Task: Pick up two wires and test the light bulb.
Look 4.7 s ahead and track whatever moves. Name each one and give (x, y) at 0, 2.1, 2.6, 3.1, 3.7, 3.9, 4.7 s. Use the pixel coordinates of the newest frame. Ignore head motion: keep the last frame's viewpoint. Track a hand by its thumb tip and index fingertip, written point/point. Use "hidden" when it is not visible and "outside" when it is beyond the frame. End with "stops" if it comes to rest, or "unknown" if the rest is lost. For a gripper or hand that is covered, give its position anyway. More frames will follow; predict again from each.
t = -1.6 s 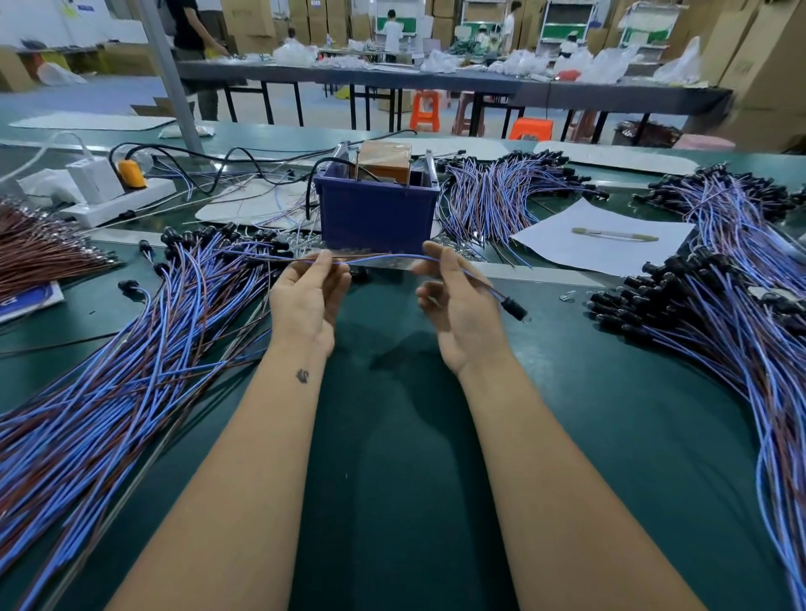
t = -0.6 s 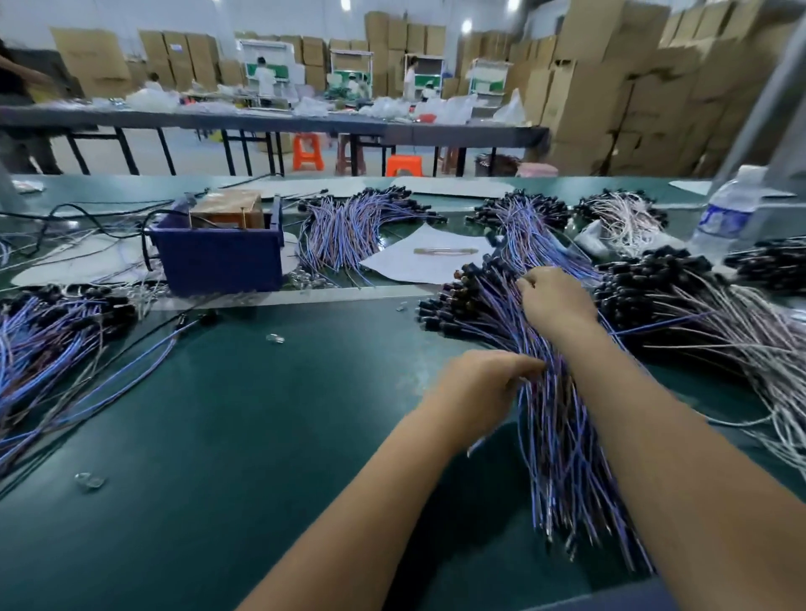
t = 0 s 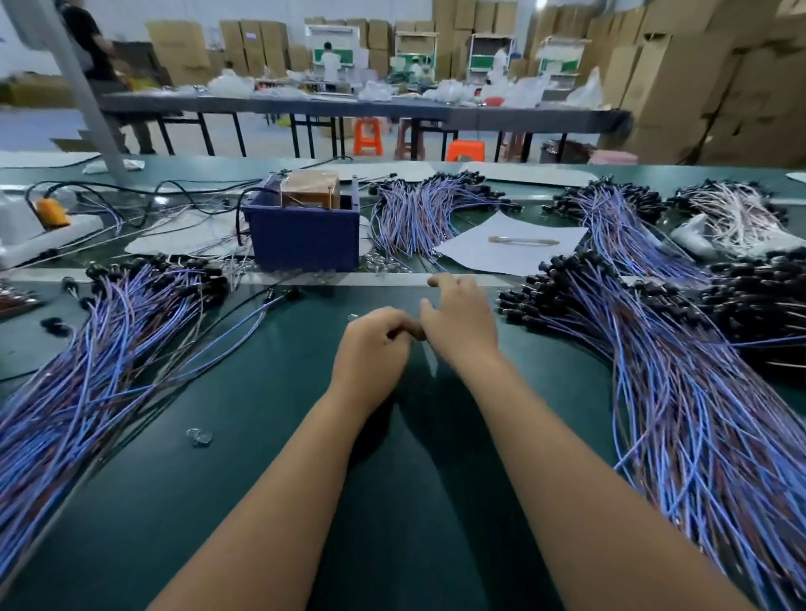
bulb socket with blue and brown wires: (227, 335) (309, 322) (306, 333) (314, 342) (329, 342) (317, 336) (310, 336)
left hand: (398, 340)/(427, 336) (302, 290)/(319, 296) (309, 284)/(324, 296) (319, 291)/(334, 301) (317, 293)/(330, 294) (285, 288)/(301, 287) (249, 290)/(262, 284)

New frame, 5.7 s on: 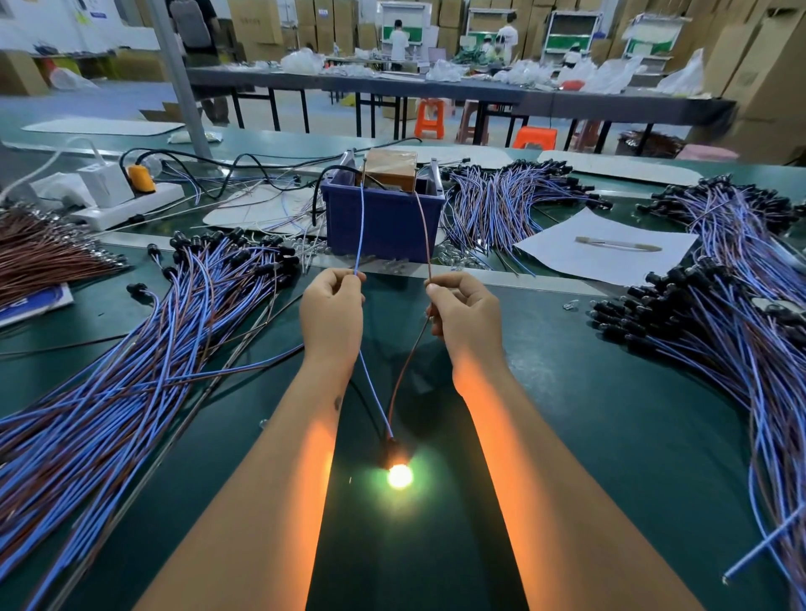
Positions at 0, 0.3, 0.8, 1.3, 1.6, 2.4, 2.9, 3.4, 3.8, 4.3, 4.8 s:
bulb socket with blue and brown wires: (390, 330) (386, 331) (386, 344) (385, 295) (409, 271) (756, 378) hidden hidden hidden hidden hidden
bulb socket with blue and brown wires: (262, 364) (262, 364) (262, 364) (262, 364) (262, 364) (262, 364) (262, 364) (262, 364) (272, 366) (304, 294) (358, 285)
left hand: (348, 280)/(364, 278) (359, 279)/(374, 280) (395, 281)/(411, 292) (371, 268)/(370, 275) (386, 262)/(381, 268) (724, 431)/(767, 408) (655, 397)/(706, 402) (389, 300)/(406, 302) (337, 307)/(332, 296) (388, 267)/(402, 263) (412, 318)/(434, 325)
right hand: (430, 287)/(424, 282) (417, 287)/(413, 285) (398, 295)/(394, 294) (372, 299)/(371, 281) (453, 266)/(442, 268) (742, 305)/(751, 332) (670, 305)/(707, 275) (429, 300)/(439, 283) (405, 315)/(397, 317) (406, 292)/(387, 305) (409, 302)/(399, 299)

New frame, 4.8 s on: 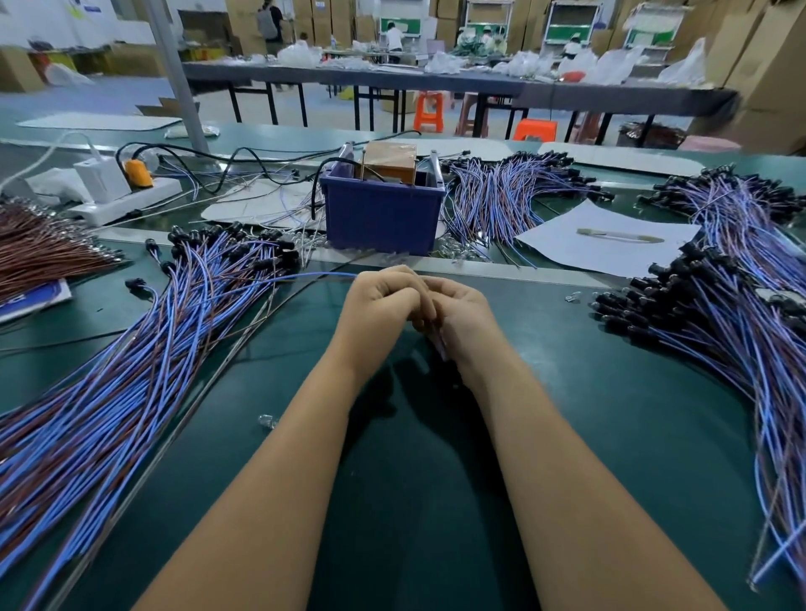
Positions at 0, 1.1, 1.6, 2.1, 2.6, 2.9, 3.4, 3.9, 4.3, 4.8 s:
bulb socket with blue and brown wires: (359, 277) (409, 319) (406, 311) (395, 316) stops
left hand: (413, 311)/(435, 317) (420, 290)/(436, 314) (408, 308)/(420, 324) (359, 284)/(371, 279) (354, 286)/(366, 276) (352, 289)/(361, 278) (349, 285)/(362, 288) (351, 285)/(362, 294) (352, 284)/(363, 290) (393, 279)/(398, 293)
right hand: (410, 295)/(400, 292) (423, 284)/(413, 291) (406, 295)/(404, 291) (446, 279)/(443, 275) (443, 288)/(434, 274) (439, 291)/(428, 276) (432, 296)/(420, 283) (426, 295)/(414, 281) (425, 295)/(414, 279) (405, 297)/(395, 293)

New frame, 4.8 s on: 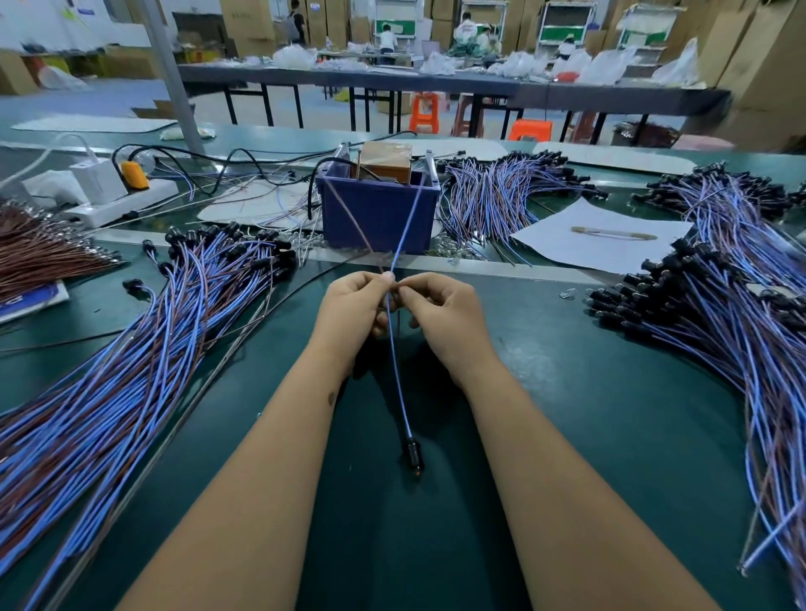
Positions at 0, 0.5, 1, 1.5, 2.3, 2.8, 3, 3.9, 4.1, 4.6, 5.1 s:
bulb socket with blue and brown wires: (389, 317) (396, 285) (418, 285) (595, 317) outside hidden hidden hidden hidden hidden hidden
bulb socket with blue and brown wires: hidden hidden hidden hidden hidden hidden hidden (244, 318) (316, 291) (455, 315) (423, 322)
left hand: (390, 277)/(394, 291) (367, 274)/(376, 276) (353, 269)/(311, 236) (558, 330)/(585, 316) (768, 523)/outside (670, 509)/(744, 541) (502, 333)/(538, 342) (296, 278)/(300, 266) (399, 263)/(420, 266) (450, 336)/(444, 400) (392, 277)/(411, 281)
right hand: (401, 295)/(391, 291) (387, 288)/(375, 277) (444, 258)/(429, 280) (605, 228)/(578, 263) (793, 318)/(799, 320) (680, 297)/(712, 273) (539, 281)/(541, 259) (377, 300)/(361, 301) (398, 282)/(379, 284) (434, 276)/(425, 273) (409, 281)/(389, 300)

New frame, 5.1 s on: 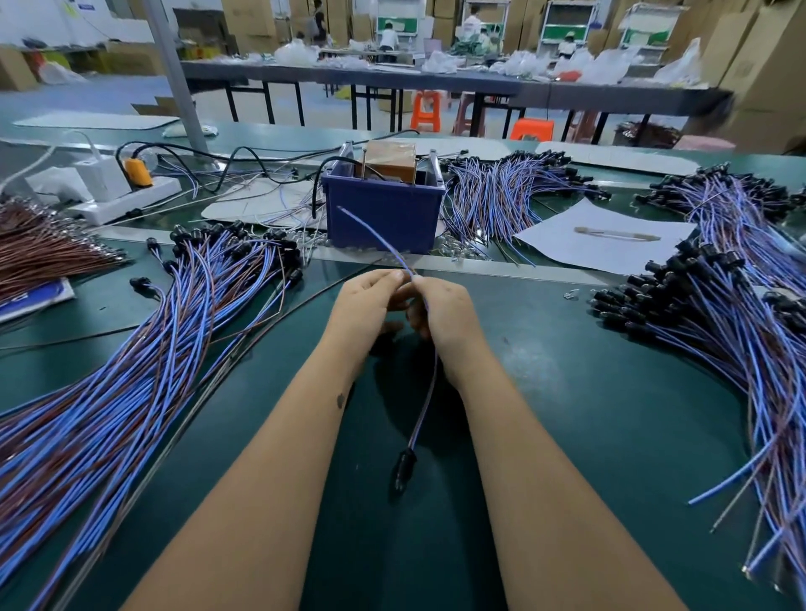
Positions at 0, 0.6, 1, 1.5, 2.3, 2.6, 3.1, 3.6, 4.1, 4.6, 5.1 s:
bulb socket with blue and brown wires: (428, 321) (413, 324) (404, 323) (400, 320) (398, 318) (396, 319) (394, 317) (395, 316) (397, 314) (400, 316) (393, 317)
left hand: (398, 277)/(417, 281) (393, 278)/(405, 286) (366, 277)/(380, 281) (359, 275)/(373, 280) (359, 273)/(371, 278) (351, 269)/(364, 274) (353, 270)/(366, 273) (359, 266)/(374, 269) stops
right hand: (414, 281)/(394, 300) (412, 284)/(402, 302) (446, 277)/(432, 276) (442, 278)/(428, 274) (444, 277)/(430, 273) (444, 277)/(430, 273) (442, 278)/(429, 272) (441, 278)/(429, 271) (447, 278)/(436, 271) (448, 277)/(434, 273) (434, 282)/(421, 274)

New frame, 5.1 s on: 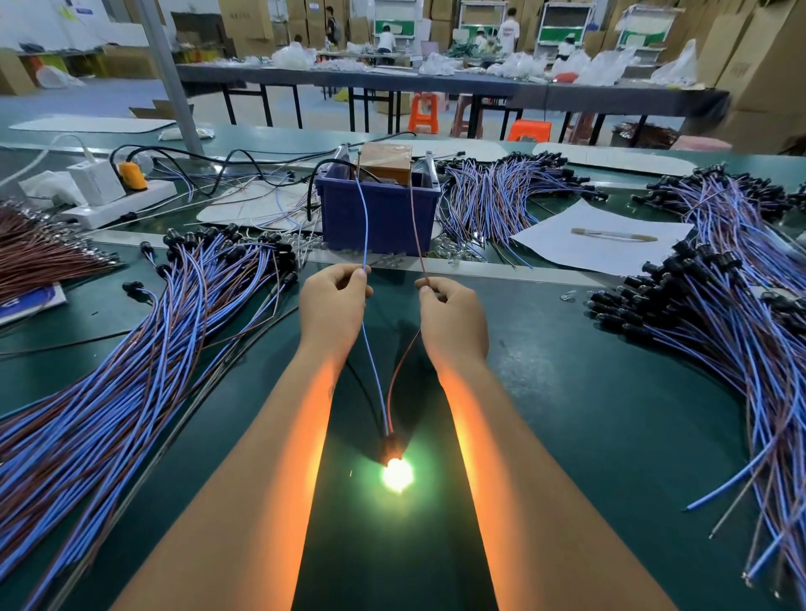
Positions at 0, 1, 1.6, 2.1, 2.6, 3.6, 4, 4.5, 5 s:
bulb socket with blue and brown wires: (388, 320) (384, 327) (397, 270) (512, 316) (763, 395) hidden hidden hidden hidden
bulb socket with blue and brown wires: hidden hidden hidden hidden hidden hidden (260, 348) (298, 287) (336, 315)
left hand: (358, 267)/(372, 270) (386, 273)/(394, 271) (355, 259)/(357, 260) (499, 343)/(502, 345) (757, 441)/(754, 403) (325, 307)/(303, 284) (323, 304)/(301, 285) (361, 267)/(383, 262) (417, 299)/(437, 296)
right hand: (430, 285)/(416, 277) (388, 293)/(383, 268) (404, 266)/(390, 256) (528, 267)/(507, 282) (728, 305)/(719, 334) (389, 305)/(391, 280) (397, 309)/(394, 298) (407, 283)/(391, 294) (452, 269)/(435, 268)

